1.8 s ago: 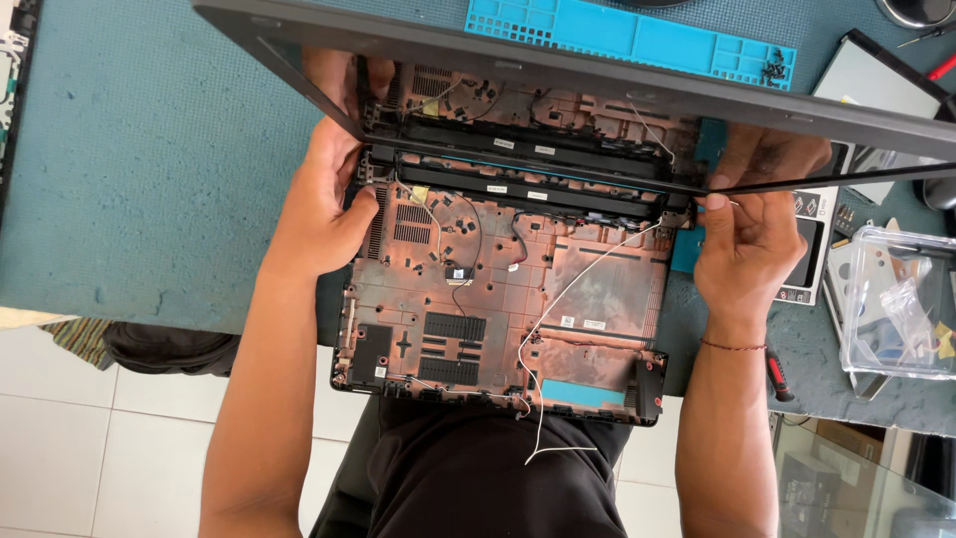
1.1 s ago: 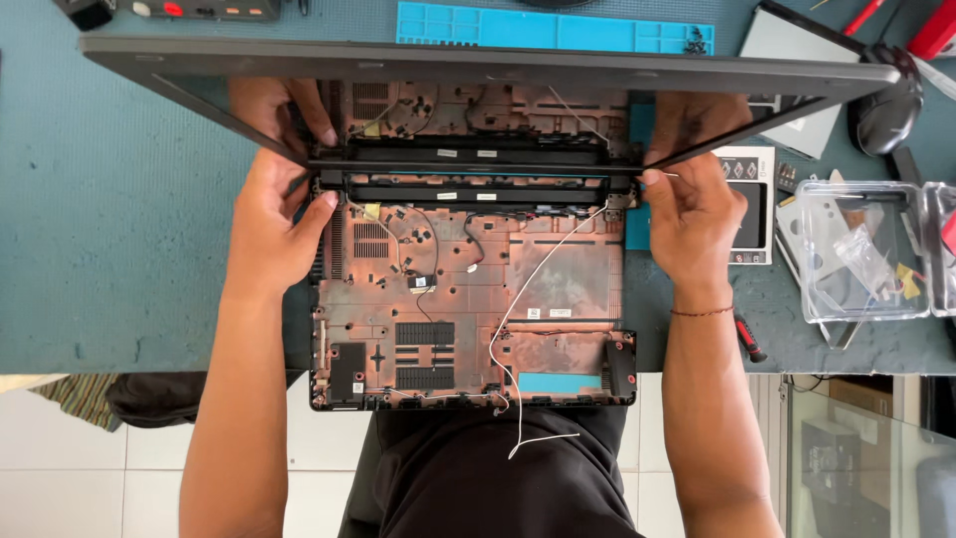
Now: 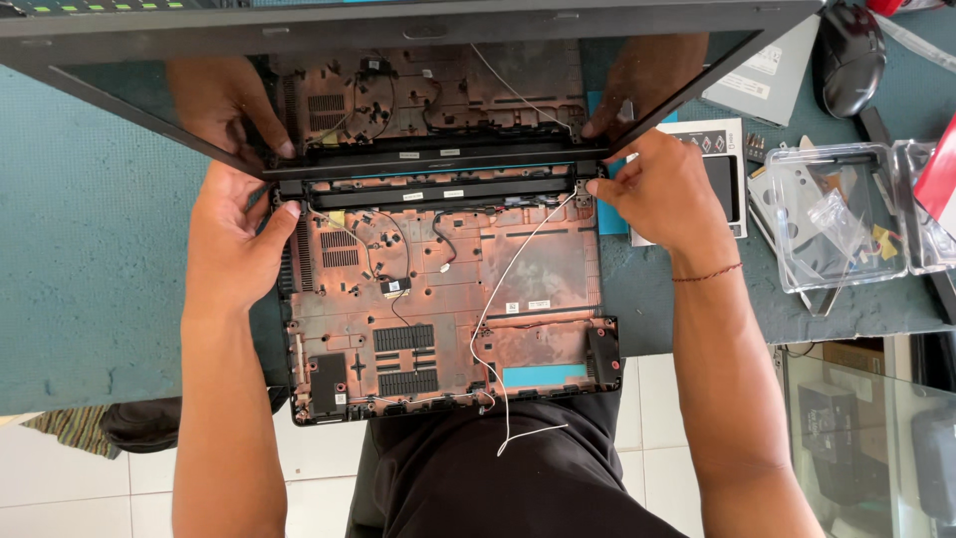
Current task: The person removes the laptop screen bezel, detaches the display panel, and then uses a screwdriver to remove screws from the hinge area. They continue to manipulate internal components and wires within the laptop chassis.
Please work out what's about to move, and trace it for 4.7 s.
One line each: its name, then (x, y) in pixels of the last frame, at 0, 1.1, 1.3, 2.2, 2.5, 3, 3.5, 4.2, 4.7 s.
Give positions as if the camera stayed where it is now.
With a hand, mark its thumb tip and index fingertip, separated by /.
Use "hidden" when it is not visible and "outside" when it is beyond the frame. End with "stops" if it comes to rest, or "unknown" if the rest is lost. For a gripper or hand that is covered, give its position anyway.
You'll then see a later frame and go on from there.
black laptop display assembly: (418, 84) (423, 116) (424, 113) (433, 112) (422, 110) (416, 105) (501, 93) (606, 99) (551, 105)
black and red screwdriver: hidden hidden hidden hidden hidden hidden hidden (710, 283) (637, 290)
left hand: (296, 217)/(250, 142) (297, 216)/(242, 140) (299, 217)/(248, 141) (299, 216)/(247, 141) (300, 214)/(275, 156) (316, 260)/(299, 248) (601, 169)/(544, 51) (566, 173)/(506, 141) (597, 227)/(563, 212)
right hand: (603, 196)/(614, 176) (596, 209)/(607, 193) (601, 206)/(610, 193) (611, 195)/(625, 194) (594, 197)/(623, 195) (587, 196)/(619, 192) (602, 199)/(634, 179) (695, 291)/(702, 272) (638, 301)/(617, 276)

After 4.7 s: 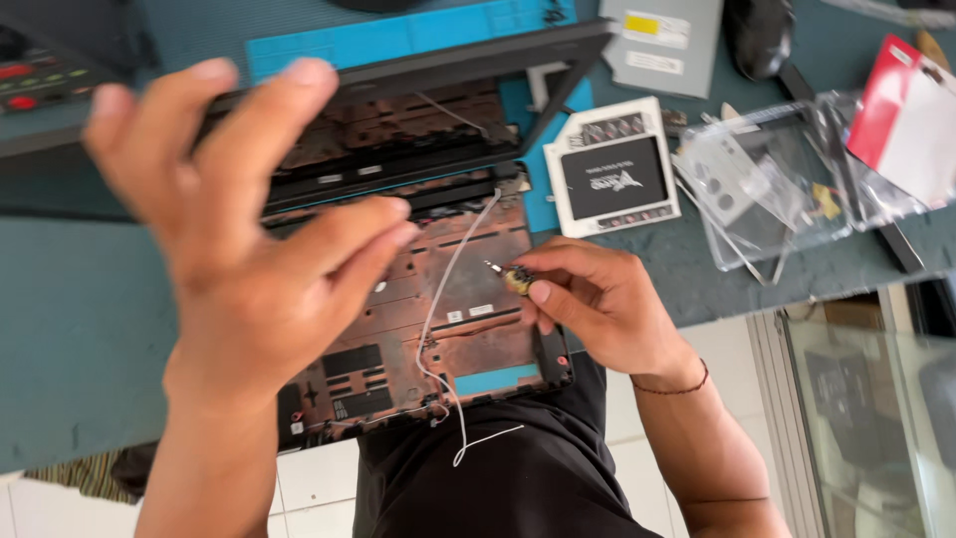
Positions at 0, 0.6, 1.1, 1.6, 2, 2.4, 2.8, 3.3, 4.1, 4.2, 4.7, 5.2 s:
black laptop display assembly: (351, 127) (267, 159) (254, 163) (240, 163) (247, 159) (248, 158) (248, 158) (270, 158) (270, 156) (272, 156) (279, 156) (263, 157)
black and red screwdriver: (538, 285) (464, 283) (465, 273) (458, 268) (455, 273) (457, 271) (455, 272) (433, 281) (426, 282) (427, 281) (437, 273) (524, 278)
left hand: (421, 237)/(403, 224) (406, 268)/(393, 265) (381, 250)/(380, 273) (356, 241)/(341, 262) (365, 241)/(345, 264) (369, 257)/(348, 262) (374, 257)/(373, 260) (394, 269)/(354, 267) (388, 267)/(344, 271) (385, 263)/(343, 269) (391, 257)/(354, 270) (412, 311)/(362, 251)
right hand: (539, 296)/(519, 274) (433, 286)/(432, 267) (433, 274)/(440, 263) (450, 283)/(455, 265) (452, 290)/(452, 271) (461, 290)/(456, 267) (470, 294)/(459, 266) (458, 291)/(441, 280) (460, 290)/(433, 278) (460, 291)/(434, 279) (462, 294)/(435, 257) (509, 298)/(506, 275)

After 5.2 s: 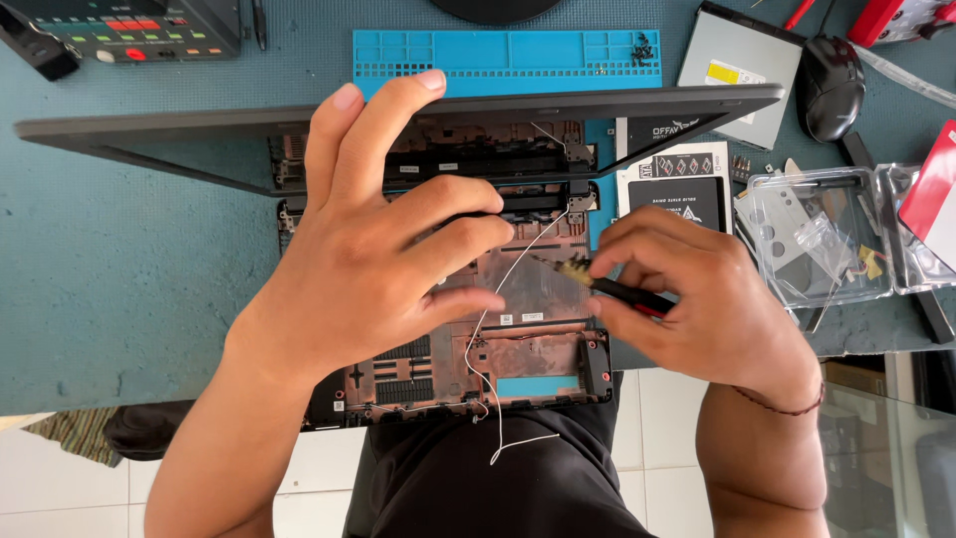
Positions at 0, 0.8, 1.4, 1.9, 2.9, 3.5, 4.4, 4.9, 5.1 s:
black and red screwdriver: (615, 290) (657, 228) (632, 201) (627, 199) (602, 203) (599, 199) (605, 196) (616, 201) (616, 201)
left hand: (525, 304)/(494, 240) (516, 198)/(475, 235) (493, 180)/(472, 234) (494, 174)/(468, 229) stops
right hand: (596, 307)/(599, 284) (639, 234)/(678, 214) (621, 201)/(646, 193) (619, 199)/(641, 192) (587, 214)/(606, 202) (599, 218)/(609, 191) (606, 214)/(624, 192) (599, 194)/(645, 208) (599, 207)/(627, 199)

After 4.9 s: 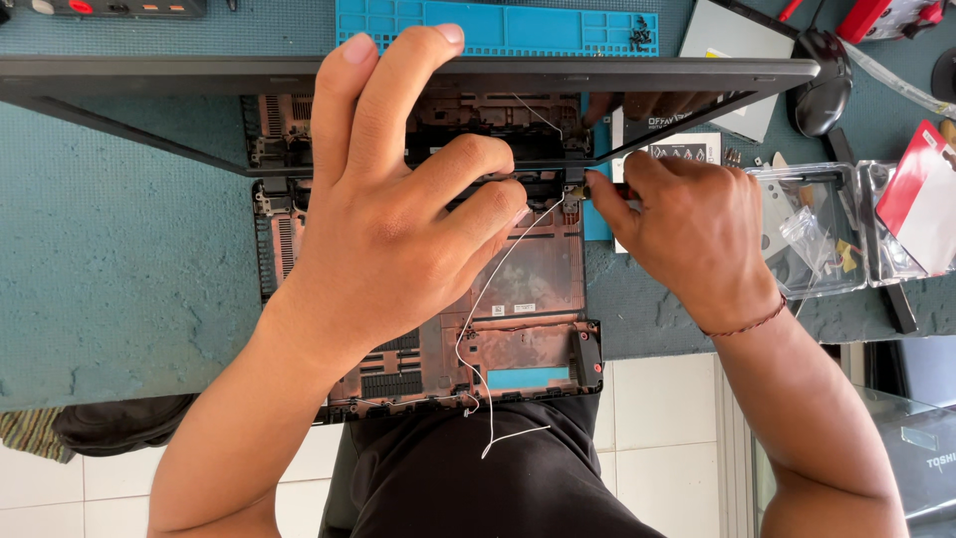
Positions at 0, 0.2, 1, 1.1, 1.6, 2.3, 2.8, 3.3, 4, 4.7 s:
right hand: (597, 182)/(645, 198) (599, 195)/(628, 188) (595, 207)/(633, 186) (602, 214)/(613, 174) (586, 200)/(636, 180) (596, 206)/(649, 197) (609, 216)/(615, 179) (585, 207)/(636, 191) (593, 208)/(625, 186) (599, 204)/(643, 190)

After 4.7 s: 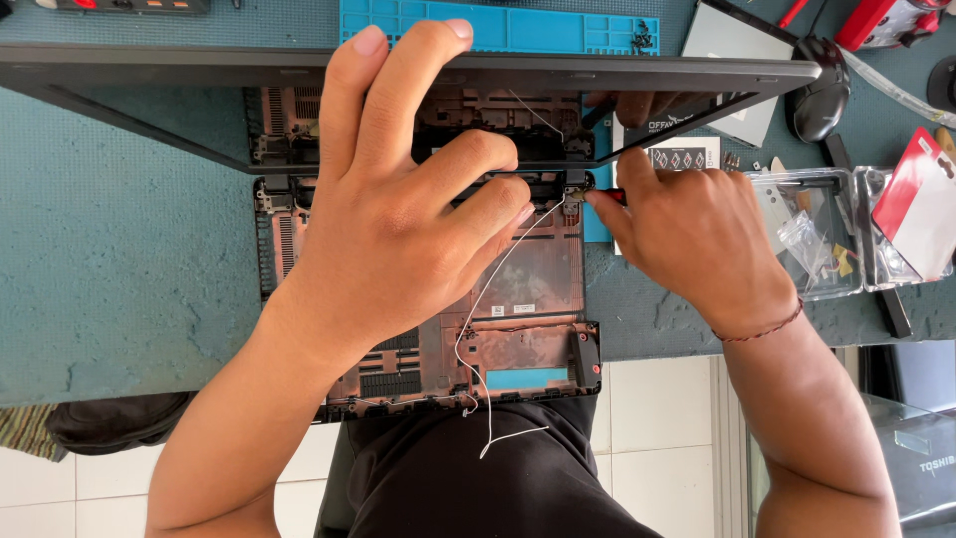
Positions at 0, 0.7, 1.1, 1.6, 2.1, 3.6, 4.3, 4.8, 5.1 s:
black laptop display assembly: (418, 105) (420, 104) (423, 103) (420, 104) (411, 108) (434, 120) stops
black and red screwdriver: (609, 196) (609, 189) (609, 189) (611, 191) (637, 230) (580, 226) (617, 249) stops
left hand: (517, 158)/(480, 215) (515, 161)/(485, 210) (513, 161)/(484, 208) (522, 169)/(487, 212) (535, 223)/(492, 219) (491, 185)/(479, 237) (506, 184)/(501, 226) (508, 188)/(488, 228) (509, 191)/(487, 234)
right hand: (601, 206)/(645, 192) (600, 205)/(639, 188) (609, 209)/(635, 178) (606, 209)/(637, 182) (678, 224)/(655, 236) (617, 213)/(583, 253) (679, 252)/(640, 256) (666, 252)/(648, 259) (667, 247)/(642, 264)

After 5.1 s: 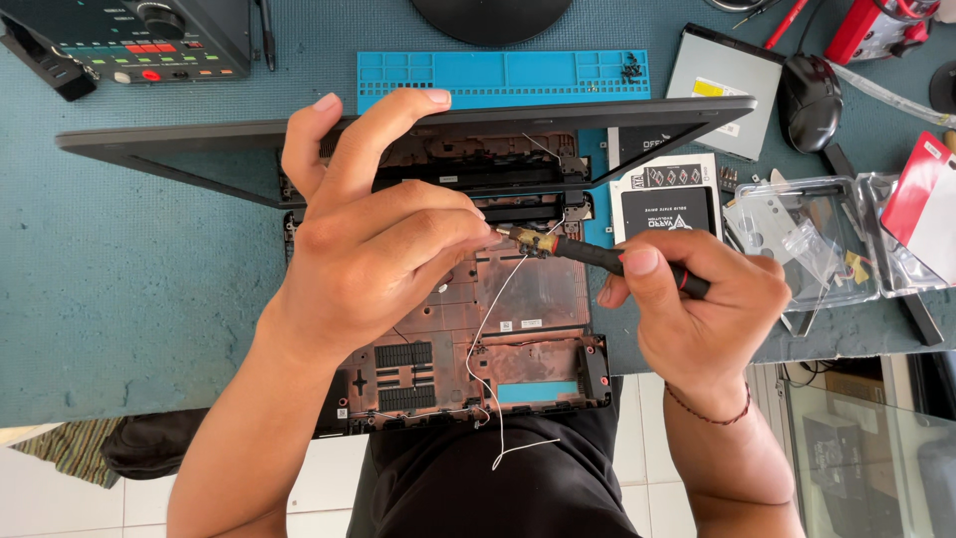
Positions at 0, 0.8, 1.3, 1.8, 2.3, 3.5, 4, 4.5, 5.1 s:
black laptop display assembly: (427, 149) (434, 153) (425, 151) (407, 148) (407, 146) (401, 147) stops
black and red screwdriver: (600, 257) (582, 231) (642, 231) (621, 218) (604, 223) (580, 227) (608, 220) stops
left hand: (489, 206)/(472, 243) (503, 229)/(474, 242) (528, 249)/(477, 225) (519, 209)/(462, 219) (522, 206)/(459, 219) (525, 211)/(458, 223) stops
right hand: (636, 249)/(624, 269) (620, 228)/(605, 235) (655, 242)/(659, 232) (634, 229)/(632, 215) (613, 239)/(608, 220) (606, 247)/(586, 234) (594, 237)/(630, 218) (597, 234)/(625, 216) (603, 233)/(638, 221)

